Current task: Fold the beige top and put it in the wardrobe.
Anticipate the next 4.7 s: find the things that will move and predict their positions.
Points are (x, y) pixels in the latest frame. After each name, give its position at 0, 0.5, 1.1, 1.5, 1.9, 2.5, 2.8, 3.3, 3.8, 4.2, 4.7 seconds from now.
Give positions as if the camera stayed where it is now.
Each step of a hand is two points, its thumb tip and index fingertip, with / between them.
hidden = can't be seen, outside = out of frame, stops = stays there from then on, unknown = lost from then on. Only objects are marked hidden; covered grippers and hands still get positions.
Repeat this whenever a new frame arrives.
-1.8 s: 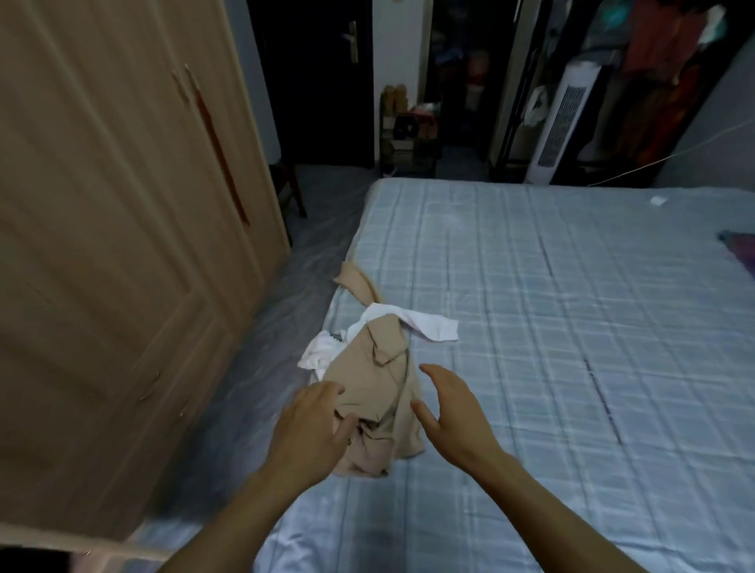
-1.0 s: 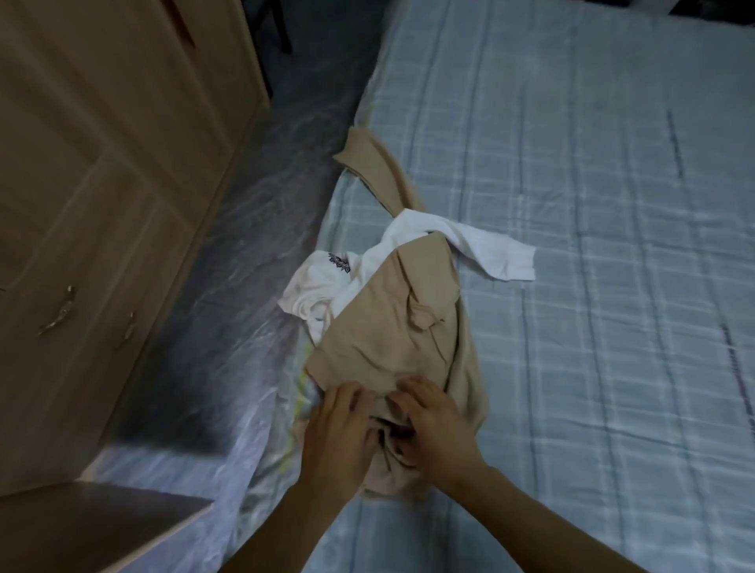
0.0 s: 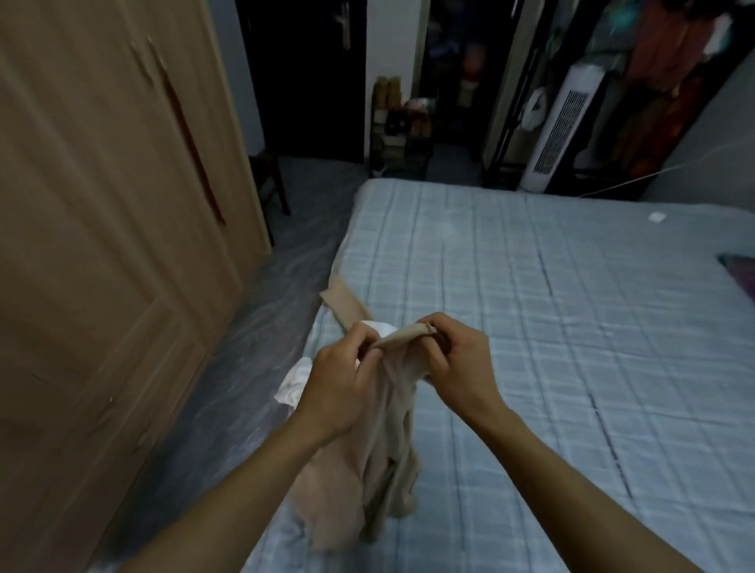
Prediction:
beige long-sleeved top: (368, 439) (496, 490) (595, 500) (519, 468) (456, 441) (579, 450) (602, 453) (510, 401) (529, 354) (608, 324) (517, 360)
left hand: (379, 346)/(381, 349) (565, 334)/(548, 302) (702, 272)/(693, 289) (717, 170)/(677, 215) (452, 169)/(458, 192) (620, 264)/(628, 232) (646, 183)/(618, 211) (624, 39)/(629, 72) (484, 29)/(427, 13) outside (434, 92)/(430, 91)
right hand: (423, 335)/(415, 342) (627, 216)/(617, 246) (726, 258)/(707, 274) (530, 384)/(532, 389) (595, 273)/(581, 291) (683, 92)/(667, 128) (696, 134)/(673, 168) (550, 370)/(540, 330) outside/(736, 152) outside (723, 71)/(677, 111)

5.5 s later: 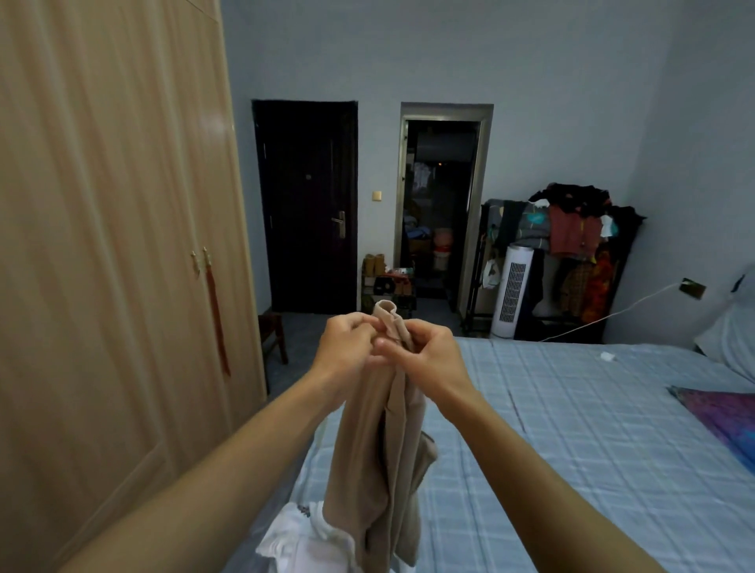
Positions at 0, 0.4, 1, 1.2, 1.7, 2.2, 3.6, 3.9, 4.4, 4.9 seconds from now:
beige long-sleeved top: (380, 443) (394, 444) (387, 454) (377, 450) (413, 439) (415, 490) outside outside outside outside
left hand: (374, 331)/(390, 329) (402, 354)/(390, 304) (417, 328)/(408, 322) (409, 321)/(400, 317) (374, 310)/(371, 301) (399, 344)/(395, 343) (511, 542)/(524, 542) outside outside outside
right hand: (375, 340)/(379, 338) (400, 334)/(392, 327) (423, 410)/(425, 394) (417, 424)/(413, 420) (474, 360)/(474, 365) (509, 446)/(512, 460) outside outside outside outside

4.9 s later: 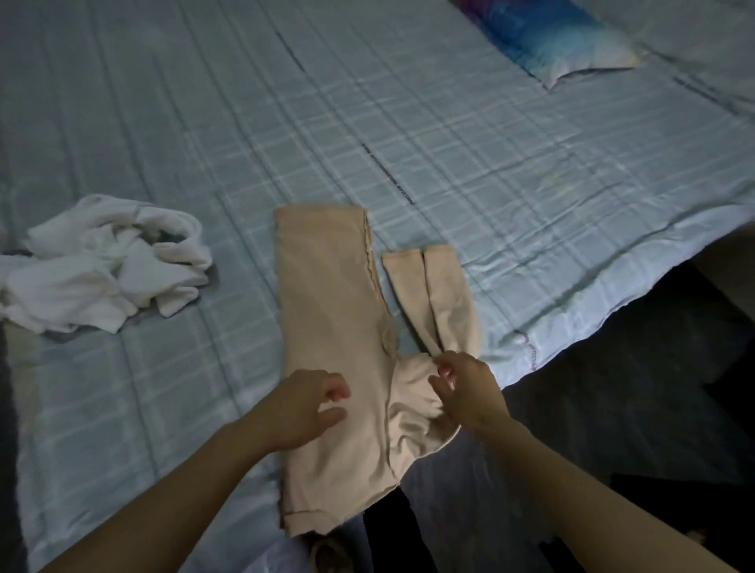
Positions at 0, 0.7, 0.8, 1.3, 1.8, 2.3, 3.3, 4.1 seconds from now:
beige long-sleeved top: (354, 360) (360, 311) (360, 310) (360, 284) (361, 287) (341, 289) (334, 335) (335, 355)
left hand: (346, 411)/(348, 396) (419, 290)/(411, 277) (418, 285)/(409, 274) (409, 252)/(415, 258) (418, 255)/(418, 248) (326, 213)/(322, 209) (319, 280)/(299, 269) (329, 409)/(340, 385)
right hand: (432, 378)/(433, 364) (423, 300)/(444, 280) (432, 297)/(443, 282) (419, 259)/(415, 256) (419, 261)/(443, 253) (345, 225)/(362, 232) (362, 328)/(375, 287) (356, 395)/(364, 366)

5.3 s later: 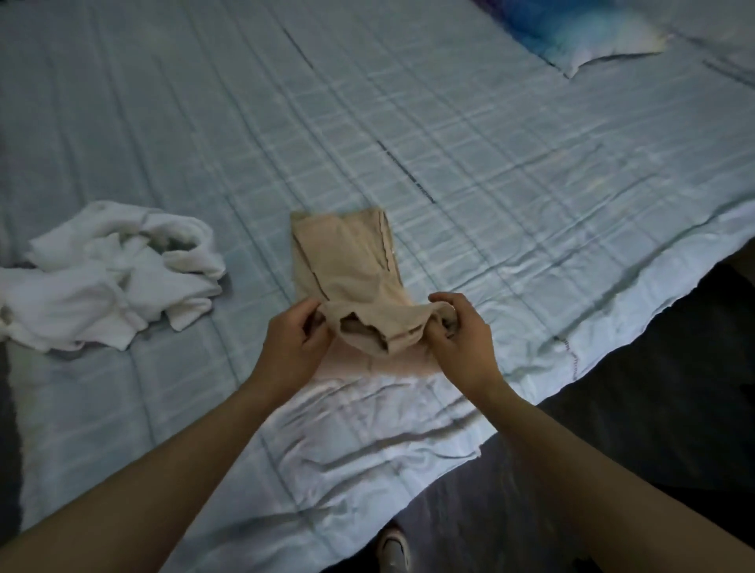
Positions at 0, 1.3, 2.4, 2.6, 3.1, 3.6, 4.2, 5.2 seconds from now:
beige long-sleeved top: (360, 301) (343, 275) (347, 270) (344, 270) (339, 253) (345, 253) (339, 223) hidden
left hand: (333, 315)/(322, 331) (335, 254)/(326, 228) (331, 337)/(333, 312) (328, 323)/(330, 314) (302, 239)/(292, 229) (344, 285)/(334, 252) (313, 237)/(321, 226) unknown
right hand: (431, 320)/(429, 302) (339, 268)/(349, 232) (386, 318)/(374, 292) (391, 320)/(375, 301) (369, 231)/(372, 214) (347, 278)/(358, 242) (367, 246)/(355, 221) unknown

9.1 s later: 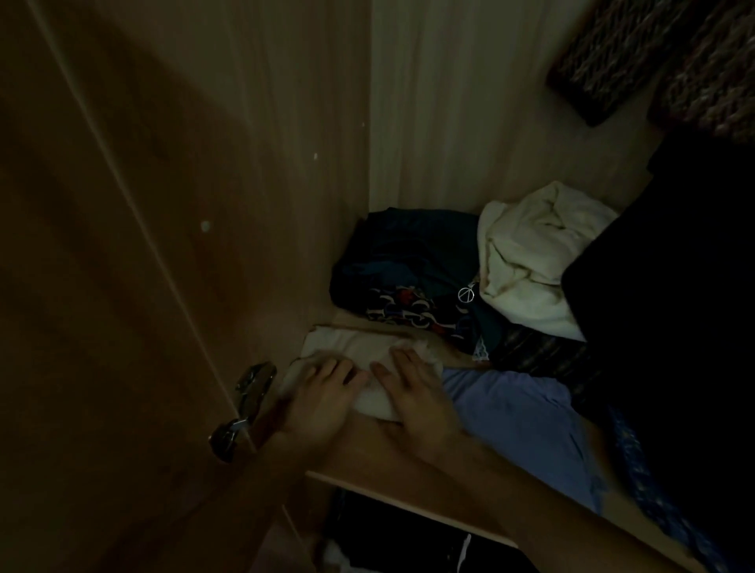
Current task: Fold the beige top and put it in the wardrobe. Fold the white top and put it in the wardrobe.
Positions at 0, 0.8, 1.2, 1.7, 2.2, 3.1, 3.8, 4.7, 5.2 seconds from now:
left hand: (347, 401)/(359, 385) (390, 380)/(370, 357) (453, 482)/(438, 419) outside unknown
right hand: (379, 427)/(378, 369) (402, 416)/(429, 365) (507, 545)/(527, 460) unknown

